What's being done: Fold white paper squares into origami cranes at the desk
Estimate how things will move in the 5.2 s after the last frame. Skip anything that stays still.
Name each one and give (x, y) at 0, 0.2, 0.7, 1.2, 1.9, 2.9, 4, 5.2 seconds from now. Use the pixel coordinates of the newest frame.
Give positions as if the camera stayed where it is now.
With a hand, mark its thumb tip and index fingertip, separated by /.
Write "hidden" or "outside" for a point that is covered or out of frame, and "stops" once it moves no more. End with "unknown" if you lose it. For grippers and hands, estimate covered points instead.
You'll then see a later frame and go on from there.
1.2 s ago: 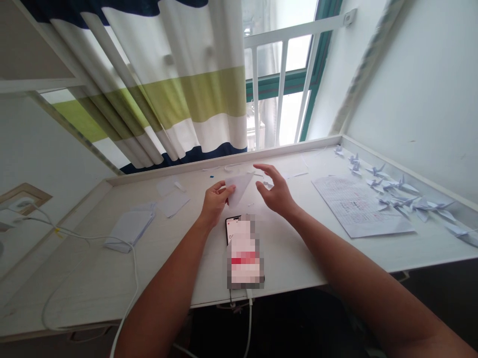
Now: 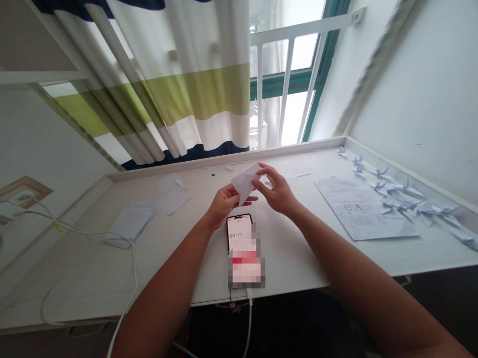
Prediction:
left hand: (249, 193)/(251, 183) (245, 192)/(252, 189) (253, 195)/(255, 192) (252, 193)/(257, 192) (252, 192)/(253, 186) (255, 197)/(254, 190) (244, 188)/(248, 182) (250, 191)/(245, 186)
right hand: (251, 181)/(253, 178) (249, 185)/(250, 167) (249, 185)/(253, 167) (247, 187)/(254, 168) (250, 182)/(257, 167) (252, 181)/(257, 169) (255, 183)/(256, 166) (248, 187)/(251, 173)

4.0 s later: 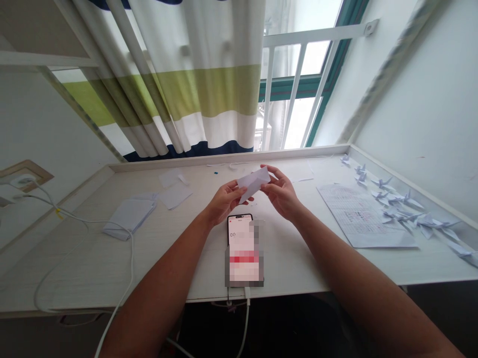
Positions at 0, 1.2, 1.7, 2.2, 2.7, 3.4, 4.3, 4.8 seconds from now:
white paper square: (252, 184) (249, 190) (250, 194) (243, 190) (248, 195) (249, 191) (256, 183) (252, 181)
left hand: (249, 188)/(252, 182) (254, 191)/(248, 186) (256, 194)/(250, 182) (243, 181)/(247, 183) (256, 198)/(257, 192) (255, 200)/(252, 185) (254, 195)/(255, 192) (254, 191)/(254, 190)
right hand: (260, 184)/(262, 167) (253, 187)/(256, 174) (260, 189)/(252, 176) (252, 195)/(249, 194) (249, 191)/(254, 187) (250, 190)/(255, 182) (264, 177)/(271, 167) (264, 176)/(266, 168)

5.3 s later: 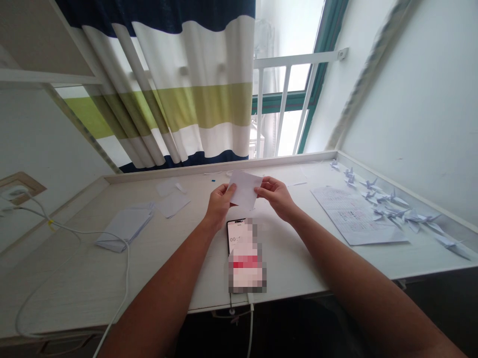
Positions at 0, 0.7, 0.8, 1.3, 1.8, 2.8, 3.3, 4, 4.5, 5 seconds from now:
left hand: (239, 181)/(237, 187) (247, 188)/(244, 189) (245, 187)/(243, 187) (245, 187)/(244, 192) (245, 187)/(244, 192) (240, 184)/(238, 186) (240, 184)/(238, 187) (234, 181)/(232, 184) (251, 199)/(250, 196) (238, 183)/(234, 183)
right hand: (253, 188)/(257, 184) (252, 186)/(255, 185) (254, 184)/(258, 184) (261, 177)/(264, 182) (261, 178)/(264, 181) (250, 192)/(251, 193) (248, 196)/(247, 196) (258, 181)/(262, 183) (261, 182)/(266, 183) (261, 183)/(267, 182)

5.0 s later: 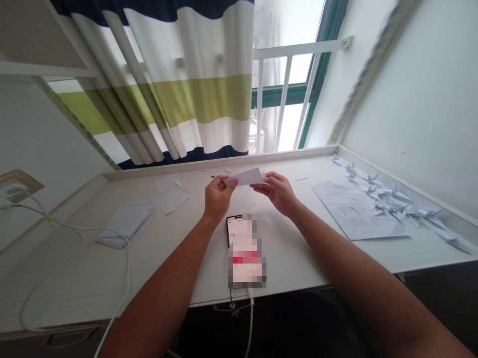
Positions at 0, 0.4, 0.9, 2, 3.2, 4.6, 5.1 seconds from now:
left hand: (238, 179)/(234, 179) (234, 175)/(228, 175) (237, 177)/(230, 178) (246, 181)/(238, 178) (249, 188)/(244, 182) (251, 187)/(244, 186) (237, 176)/(244, 181)
right hand: (261, 179)/(267, 178) (258, 186)/(257, 176) (259, 174)/(253, 175) (250, 183)/(252, 179) (256, 176)/(259, 179) (255, 180)/(260, 175) (256, 179)/(261, 177)

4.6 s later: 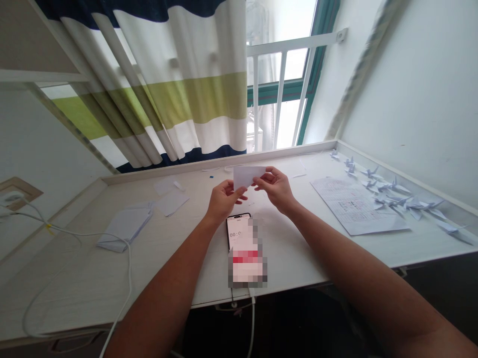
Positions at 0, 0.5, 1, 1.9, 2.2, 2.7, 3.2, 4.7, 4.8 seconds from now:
white paper square: (247, 177) (246, 177) (241, 187) (236, 178) (235, 184) (243, 184) (244, 182) (249, 178) (249, 178)
left hand: (249, 186)/(242, 185) (234, 175)/(242, 180) (240, 182)/(235, 182) (237, 176)/(234, 174) (237, 180)/(236, 180) (251, 190)/(252, 188) (237, 176)/(253, 181) (246, 183)/(240, 185) (246, 183)/(239, 184)
right hand: (252, 178)/(258, 173) (254, 178)/(259, 175) (260, 180)/(261, 187) (245, 183)/(249, 189) (253, 185)/(244, 175) (247, 185)/(254, 164) (255, 175)/(260, 173) stops

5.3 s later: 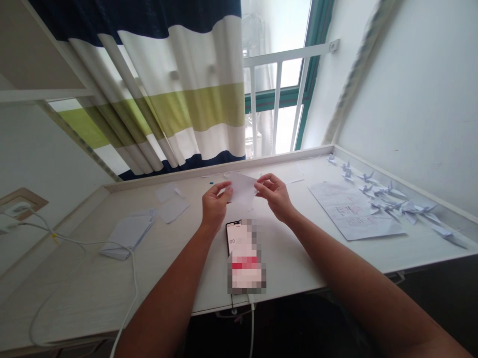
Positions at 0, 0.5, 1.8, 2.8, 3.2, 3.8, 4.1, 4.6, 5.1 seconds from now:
white paper square: (241, 190) (239, 192) (244, 182) (252, 186) (251, 188) (251, 188) (251, 188) (243, 186) (242, 183)
left hand: (234, 186)/(231, 183) (238, 187)/(237, 187) (235, 185)/(235, 183) (253, 199)/(248, 187) (255, 203)/(252, 191) (255, 201)/(256, 197) (254, 201)/(255, 197) (247, 194)/(247, 193) (246, 193)/(246, 192)
right hand: (254, 183)/(259, 183) (256, 184)/(257, 174) (251, 184)/(254, 190) (254, 182)/(262, 175) (254, 183)/(262, 174) (254, 181)/(262, 173) (254, 182)/(261, 174) (266, 178)/(268, 171) (257, 181)/(264, 174)

